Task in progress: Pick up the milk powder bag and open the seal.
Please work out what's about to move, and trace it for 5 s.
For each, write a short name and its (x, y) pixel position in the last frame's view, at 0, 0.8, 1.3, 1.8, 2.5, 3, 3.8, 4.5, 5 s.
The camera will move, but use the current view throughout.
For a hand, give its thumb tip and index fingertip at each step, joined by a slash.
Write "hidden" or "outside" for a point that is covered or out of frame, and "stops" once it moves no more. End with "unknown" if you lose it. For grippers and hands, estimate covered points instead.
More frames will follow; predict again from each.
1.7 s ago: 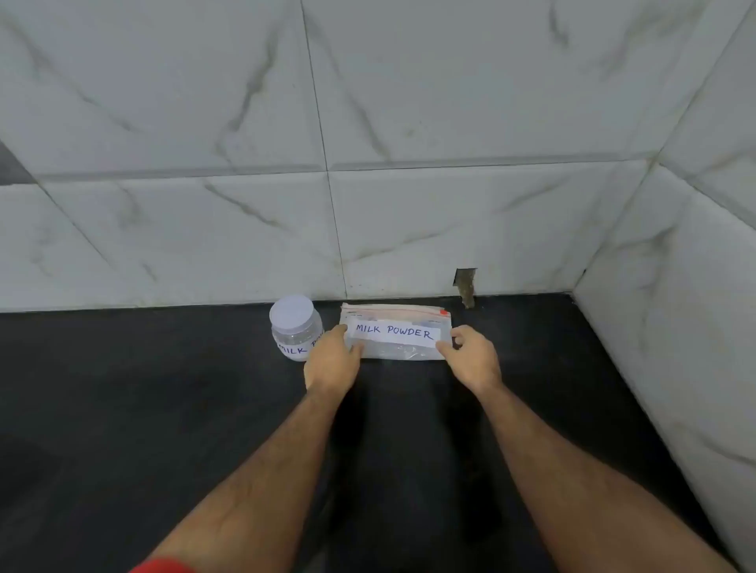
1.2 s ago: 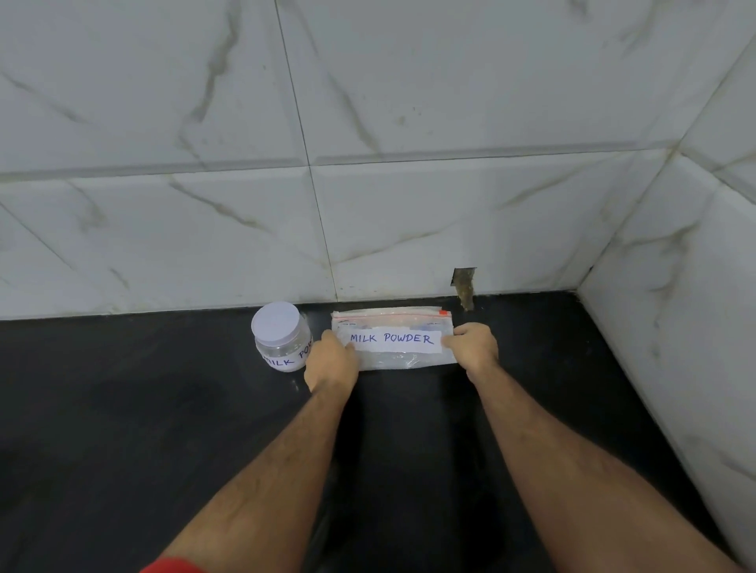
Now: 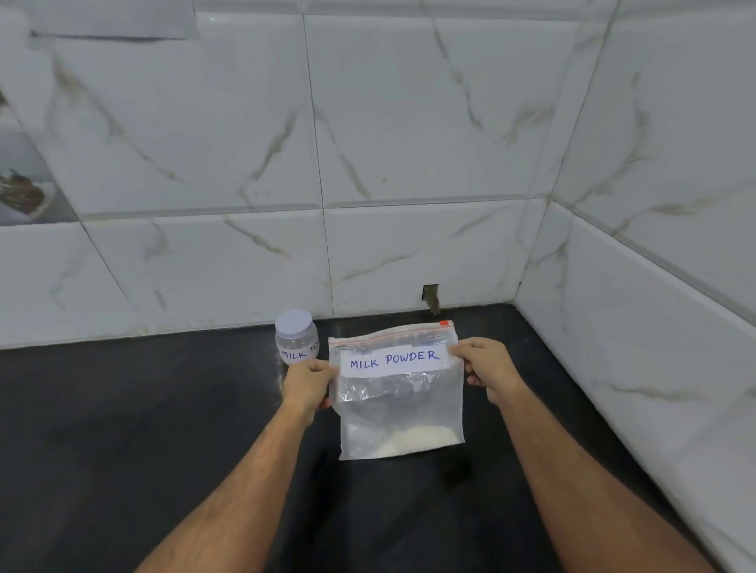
clear zip bag labelled milk powder: (398, 391) (402, 385) (412, 385) (414, 384) (409, 380) (408, 372) (412, 369) (434, 353) (433, 330)
left hand: (333, 371)/(341, 374) (430, 302)/(424, 288) (448, 310)/(445, 319) (451, 311)/(448, 319) (406, 317)/(400, 326) (374, 313)/(366, 322) (349, 309)/(349, 316) (420, 292)/(414, 329) (394, 286)/(388, 301)
right hand: (451, 346)/(447, 350) (450, 317)/(449, 323) (455, 319)/(452, 323) (459, 315)/(460, 319) (466, 319)/(466, 323) (474, 312)/(469, 318) (457, 291)/(467, 310) (444, 308)/(446, 314) (495, 296)/(488, 303)

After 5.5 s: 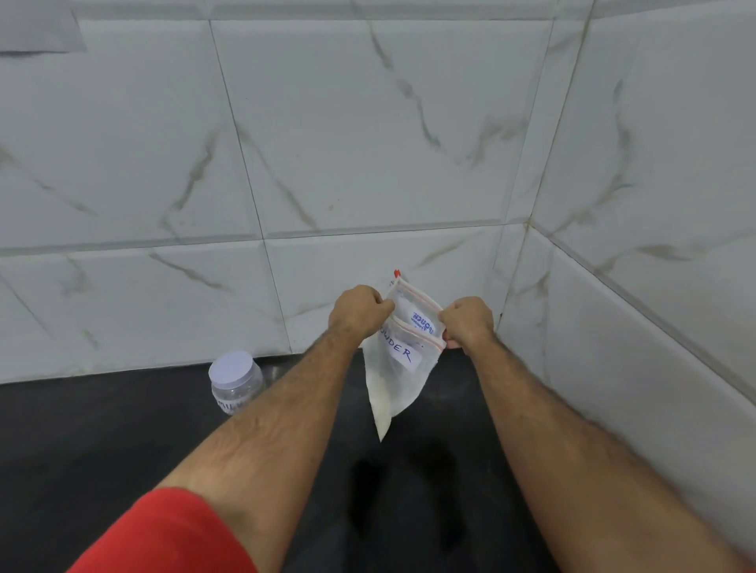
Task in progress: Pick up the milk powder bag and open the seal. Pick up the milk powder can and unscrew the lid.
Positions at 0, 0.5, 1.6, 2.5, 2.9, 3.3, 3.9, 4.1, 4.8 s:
clear zip bag labelled milk powder: (400, 352) (420, 358) (430, 364) stops
small clear labelled jar: (239, 391) (239, 391) (234, 393) (250, 414) (255, 456) (231, 481) (216, 483) (226, 478) (237, 462)
round white jar lid: (232, 367) (232, 367) (227, 366) (236, 379) (237, 413) (220, 429) (197, 435) stops
left hand: (384, 304)/(381, 319) (400, 301)/(386, 326) (213, 379)/(202, 359) (211, 388)/(224, 395) (217, 406)/(230, 406) (234, 426)/(241, 405) (214, 424)/(214, 404) (186, 415)/(206, 403) (180, 446)/(179, 403)
right hand: (447, 323)/(444, 326) (456, 296)/(459, 326) (268, 393)/(284, 364) (238, 431)/(262, 388) (223, 491)/(259, 432) (189, 507)/(231, 460) (169, 515)/(225, 450) (189, 512)/(233, 455) (202, 499)/(249, 437)

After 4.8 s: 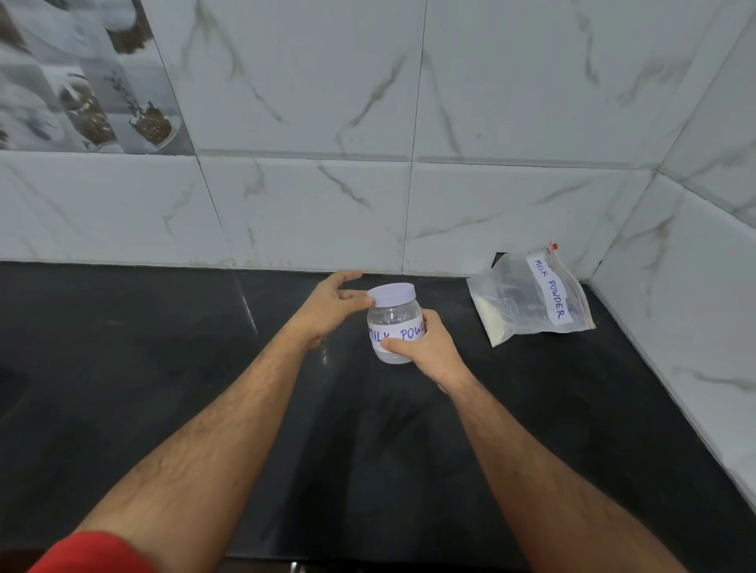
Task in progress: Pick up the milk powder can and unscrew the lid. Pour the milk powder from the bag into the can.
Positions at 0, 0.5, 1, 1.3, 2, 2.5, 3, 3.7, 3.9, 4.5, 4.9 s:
small clear labelled jar: (396, 331) (390, 331) (386, 331) (394, 333) (401, 324) (394, 332) (385, 343) (359, 346) stops
round white jar lid: (391, 294) (383, 291) (383, 290) (394, 297) (350, 311) (322, 356) stops
left hand: (375, 302)/(363, 276) (395, 302)/(367, 267) (407, 297)/(387, 262) (407, 319)/(397, 277) (344, 291)/(356, 305) (323, 362)/(314, 357) (323, 362)/(299, 358) (332, 361)/(339, 341) (325, 345)/(328, 327) (476, 302)/(475, 292) (531, 292)/(523, 283)
right hand: (382, 345)/(408, 313) (377, 346)/(403, 311) (371, 349)/(399, 309) (379, 351)/(405, 310) (387, 350)/(412, 315) (379, 358)/(404, 325) (371, 371)/(393, 342) (357, 377)/(376, 336) (380, 370)/(403, 331) (529, 311)/(531, 301) (584, 302)/(590, 294)

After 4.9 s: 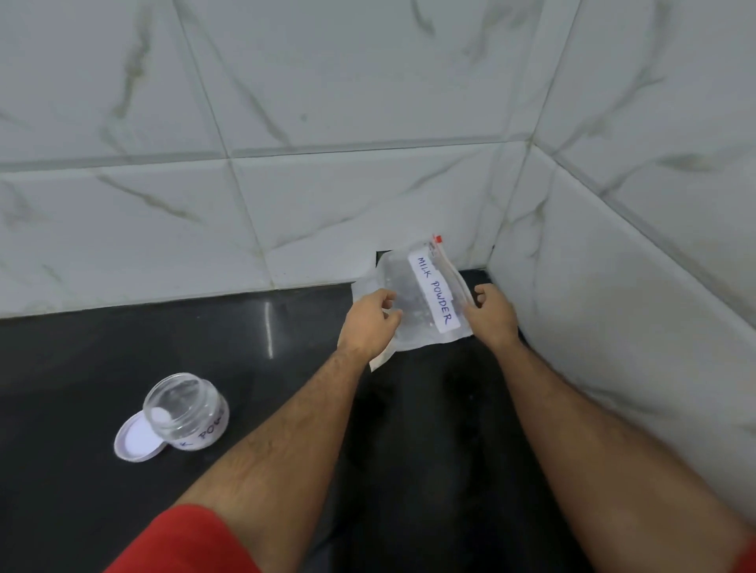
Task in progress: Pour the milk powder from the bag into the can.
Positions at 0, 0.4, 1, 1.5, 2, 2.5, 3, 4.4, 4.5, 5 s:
clear zip bag labelled milk powder: (413, 301) (416, 304) (394, 295) (344, 337) (306, 345) (277, 307) (296, 351) (291, 398) stops
left hand: (397, 308)/(393, 295) (413, 297)/(406, 287) (376, 236)/(375, 253) (304, 288)/(309, 302) (265, 301)/(259, 308) (186, 302)/(181, 314) (204, 345)/(201, 347) (240, 455)/(224, 365) (243, 450)/(205, 348) (233, 415)/(204, 367)
right hand: (466, 305)/(475, 292) (462, 308)/(469, 315) (409, 267)/(413, 277) (334, 294)/(351, 317) (345, 308)/(339, 310) (307, 254)/(293, 260) (303, 285)/(296, 290) (287, 345)/(281, 349) (283, 348)/(277, 350) (283, 354)/(276, 358)

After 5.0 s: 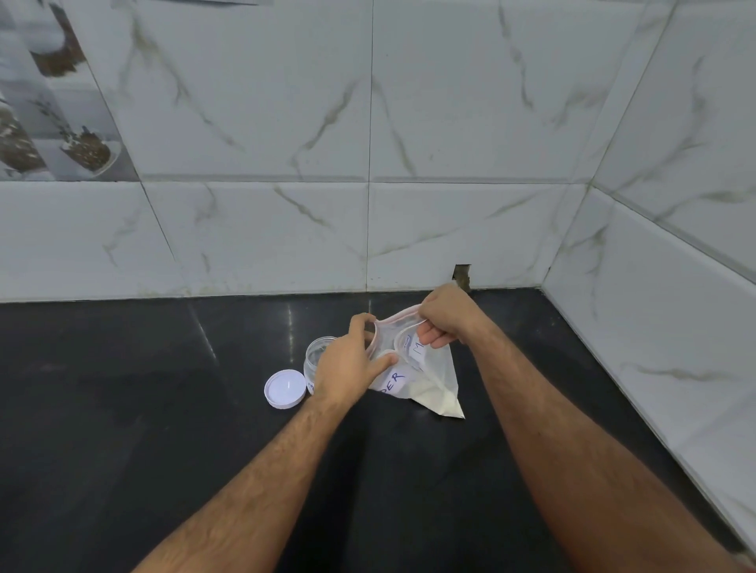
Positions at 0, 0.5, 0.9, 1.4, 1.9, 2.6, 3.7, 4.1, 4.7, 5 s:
clear zip bag labelled milk powder: (416, 360) (423, 356) (424, 351) (413, 276) (371, 260) (348, 260) (397, 228) (409, 223) (381, 270) (374, 287)
left hand: (397, 355)/(372, 321) (401, 340)/(394, 341) (399, 323)/(392, 329) (376, 234)/(369, 235) (293, 244)/(300, 239) (286, 237)/(287, 234) (354, 174)/(355, 185) (378, 174)/(371, 186) (315, 271)/(314, 270) (316, 295)/(289, 307)
right hand: (433, 315)/(420, 321) (444, 304)/(432, 312) (443, 289)/(437, 285) (454, 313)/(427, 324) (444, 247)/(401, 246) (414, 246)/(399, 248) (455, 322)/(401, 277) (457, 284)/(408, 261) (461, 261)/(432, 250) (469, 272)/(435, 269)

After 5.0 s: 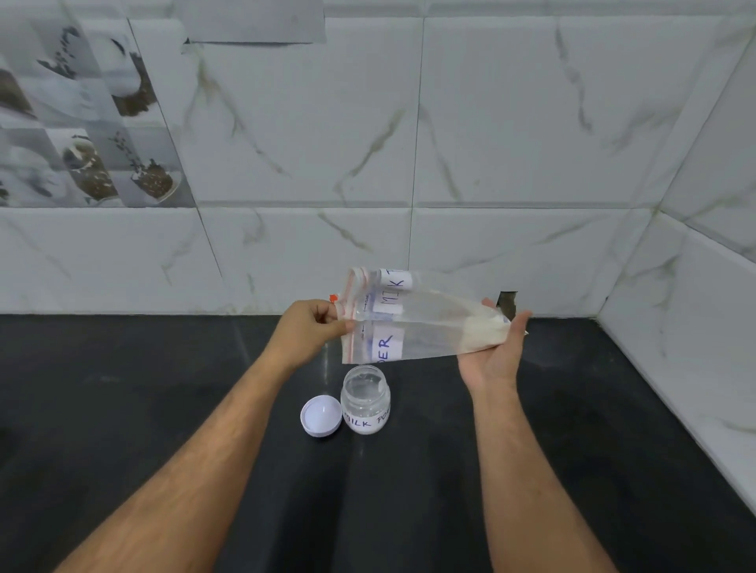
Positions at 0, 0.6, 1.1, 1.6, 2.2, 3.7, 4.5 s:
clear zip bag labelled milk powder: (416, 319) (416, 333) (400, 328) (389, 327) (392, 328) (365, 327) (352, 326)
left hand: (357, 325)/(329, 336) (357, 361)/(349, 369) (352, 368)/(342, 378) (350, 376)/(339, 389) (350, 381)/(351, 386) (351, 380)/(333, 394) (350, 379)/(348, 388)
right hand: (520, 306)/(481, 301) (492, 296)/(471, 301) (459, 284)/(460, 285) (435, 284)/(446, 273) (510, 282)/(456, 275) (403, 280)/(391, 287) (380, 267)/(379, 272)

